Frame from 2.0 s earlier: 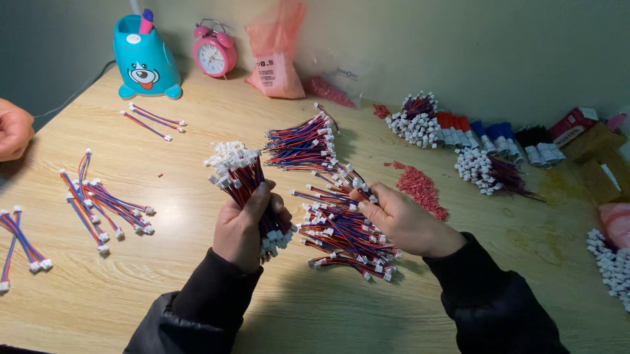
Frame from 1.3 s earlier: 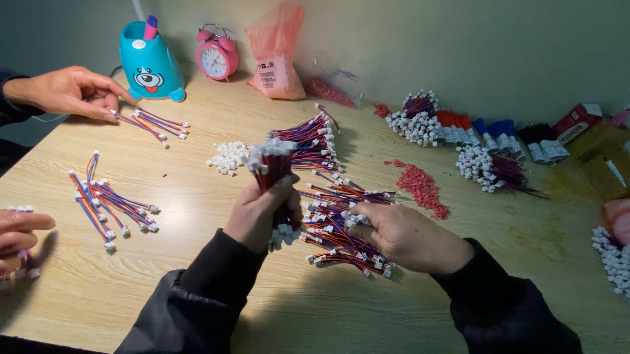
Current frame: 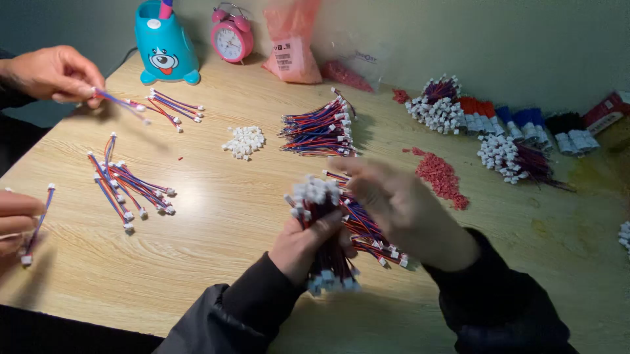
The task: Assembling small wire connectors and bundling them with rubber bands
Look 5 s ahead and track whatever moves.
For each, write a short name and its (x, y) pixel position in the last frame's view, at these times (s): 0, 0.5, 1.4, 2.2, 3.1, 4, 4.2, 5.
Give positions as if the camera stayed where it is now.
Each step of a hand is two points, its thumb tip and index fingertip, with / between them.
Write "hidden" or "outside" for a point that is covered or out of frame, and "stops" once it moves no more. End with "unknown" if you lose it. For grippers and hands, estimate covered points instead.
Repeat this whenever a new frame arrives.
large bundle of red and blue connector wires: (324, 233) (280, 213) (277, 200) (283, 184) (312, 199) (300, 200) (293, 199) (280, 214)
small bunch of connector wires: hidden (355, 220) (372, 194) (367, 193) (361, 184) hidden hidden hidden
left hand: (335, 212)/(343, 221) (291, 186)/(297, 190) (291, 173)/(297, 175) (303, 164)/(307, 166) (345, 190)/(342, 183) (315, 181)/(315, 181) (314, 177)/(313, 178) (349, 225)/(344, 229)
right hand: (358, 181)/(335, 159) (356, 244)/(365, 208) (363, 195)/(363, 207) (366, 204)/(368, 196) (342, 175)/(331, 186) (391, 175)/(380, 169) (433, 143)/(415, 137) (560, 176)/(534, 141)

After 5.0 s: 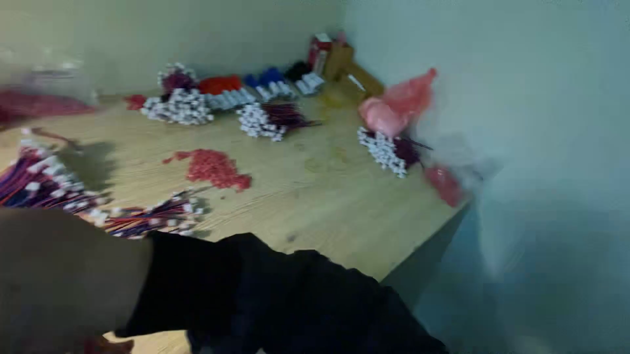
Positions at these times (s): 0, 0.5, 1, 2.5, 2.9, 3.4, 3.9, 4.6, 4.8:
large bundle of red and blue connector wires: (38, 328) outside outside outside outside outside (58, 345) (89, 316) (103, 316)
small bunch of connector wires: hidden (184, 267) (173, 271) (192, 273) (180, 279) (173, 263) (167, 280) (147, 271) (146, 255)
left hand: (136, 286)/(138, 291) (12, 303)/(25, 312) outside/(13, 309) outside/(9, 309) outside/(11, 309) outside (93, 292)/(90, 310) (119, 272)/(116, 294) (129, 285)/(127, 276)
right hand: (256, 153)/(238, 123) (220, 246)/(219, 238) (189, 291)/(183, 252) (225, 263)/(228, 256) (192, 306)/(193, 267) (189, 281)/(193, 267) (179, 285)/(183, 277) (163, 270)/(163, 267) (116, 251)/(124, 250)

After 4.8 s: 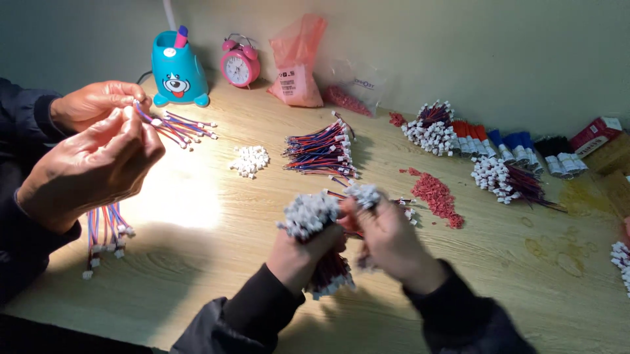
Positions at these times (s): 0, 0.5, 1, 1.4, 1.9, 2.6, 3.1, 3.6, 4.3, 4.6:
large bundle of red and blue connector wires: (319, 241) (310, 250) (271, 240) (273, 239) (276, 241) (283, 220) (289, 228) (326, 244) (309, 286) (296, 276)
small bunch of connector wires: (366, 218) (328, 237) hidden hidden hidden hidden hidden hidden hidden hidden
small bunch of connector wires: hidden (377, 228) (353, 222) (356, 224) (365, 198) (362, 219) (379, 219) (350, 231) hidden hidden
left hand: (343, 231)/(342, 225) (325, 235)/(322, 214) (287, 219)/(287, 217) (288, 221)/(288, 216) (293, 217)/(292, 214) (318, 203)/(309, 202) (320, 214)/(315, 207) (340, 240)/(334, 225) (323, 276)/(338, 270) (303, 259)/(319, 263)
right hand: (351, 205)/(349, 207) (323, 237)/(321, 202) (359, 231)/(355, 215) (357, 237)/(362, 222) (368, 209)/(368, 212) (353, 231)/(357, 224) (358, 209)/(359, 208) (346, 219)/(335, 200) (348, 229)/(311, 223) (319, 245)/(294, 214)

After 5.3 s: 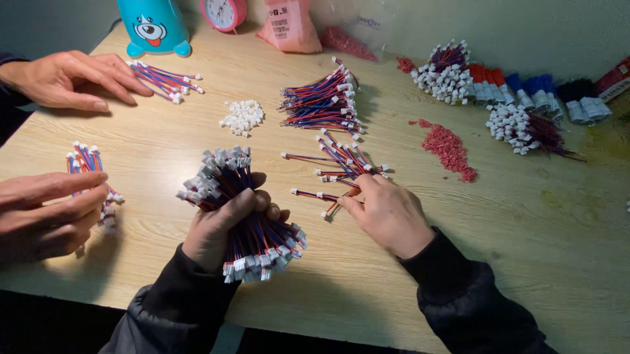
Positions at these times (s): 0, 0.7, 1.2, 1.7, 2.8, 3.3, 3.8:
large bundle of red and blue connector wires: (241, 214) (241, 214) (282, 199) (283, 198) (263, 204) (266, 207) (268, 208)
small bunch of connector wires: (348, 169) (335, 164) (342, 165) (347, 162) (359, 162) stops
handful of small red plastic pieces: hidden hidden hidden (447, 144) (438, 136) (461, 140) (485, 144)
left hand: (251, 197)/(265, 180) (253, 194)/(262, 181) (303, 181)/(305, 175) (314, 183)/(312, 174) (270, 183)/(273, 175) (276, 189)/(276, 179) (276, 187)/(278, 179)
right hand: (346, 196)/(357, 191) (339, 188)/(344, 186) (330, 193)/(331, 193) (333, 182)/(335, 187) (428, 143)/(439, 136) (476, 112)/(475, 134) (503, 123)/(504, 127)

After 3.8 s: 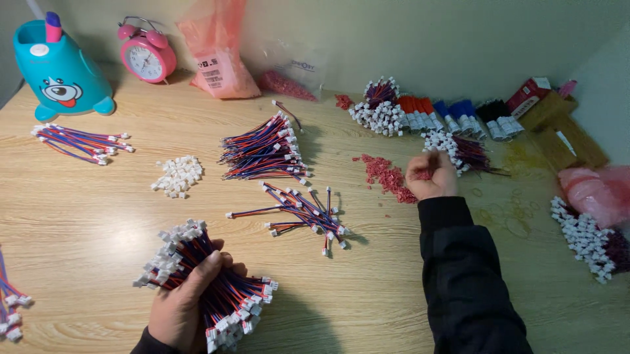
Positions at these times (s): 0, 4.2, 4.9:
large bundle of red and blue connector wires: (209, 282) (92, 352) outside
handful of small red plastic pieces: (421, 174) (41, 202) (41, 202)
left hand: (215, 258)/(218, 245) (125, 344)/(143, 320) (97, 345)/(121, 319)
right hand: (435, 150)/(436, 154) (88, 192)/(54, 203) (89, 248)/(98, 248)

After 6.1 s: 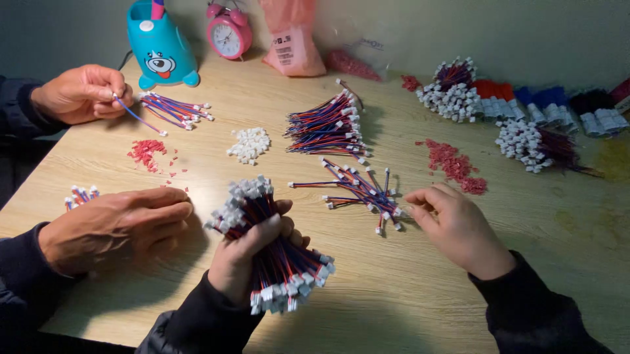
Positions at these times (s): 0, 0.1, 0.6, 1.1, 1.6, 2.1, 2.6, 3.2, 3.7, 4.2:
large bundle of red and blue connector wires: (267, 244) (287, 227) (285, 240) (287, 241) (286, 241) (281, 234) (279, 234) (268, 200) (306, 217) (271, 210)
small bunch of connector wires: (362, 191) (362, 191) (336, 186) (362, 191) (344, 186) (353, 187) (395, 175) (367, 196) (344, 218) (369, 198)
left hand: (276, 222)/(287, 205) (298, 203)/(304, 189) (291, 214)/(296, 202) (292, 215)/(299, 204) (292, 215)/(297, 204) (292, 210)/(294, 200) (292, 208)/(291, 198) (309, 194)/(300, 171) (347, 207)/(330, 191) (316, 199)/(304, 183)
right hand: (413, 209)/(410, 200) (400, 197)/(404, 188) (316, 181)/(320, 178) (365, 189)/(383, 178) (346, 201)/(353, 181) (363, 197)/(373, 195) (385, 176)/(383, 170) (374, 210)/(371, 198) (347, 220)/(354, 216) (363, 203)/(349, 199)

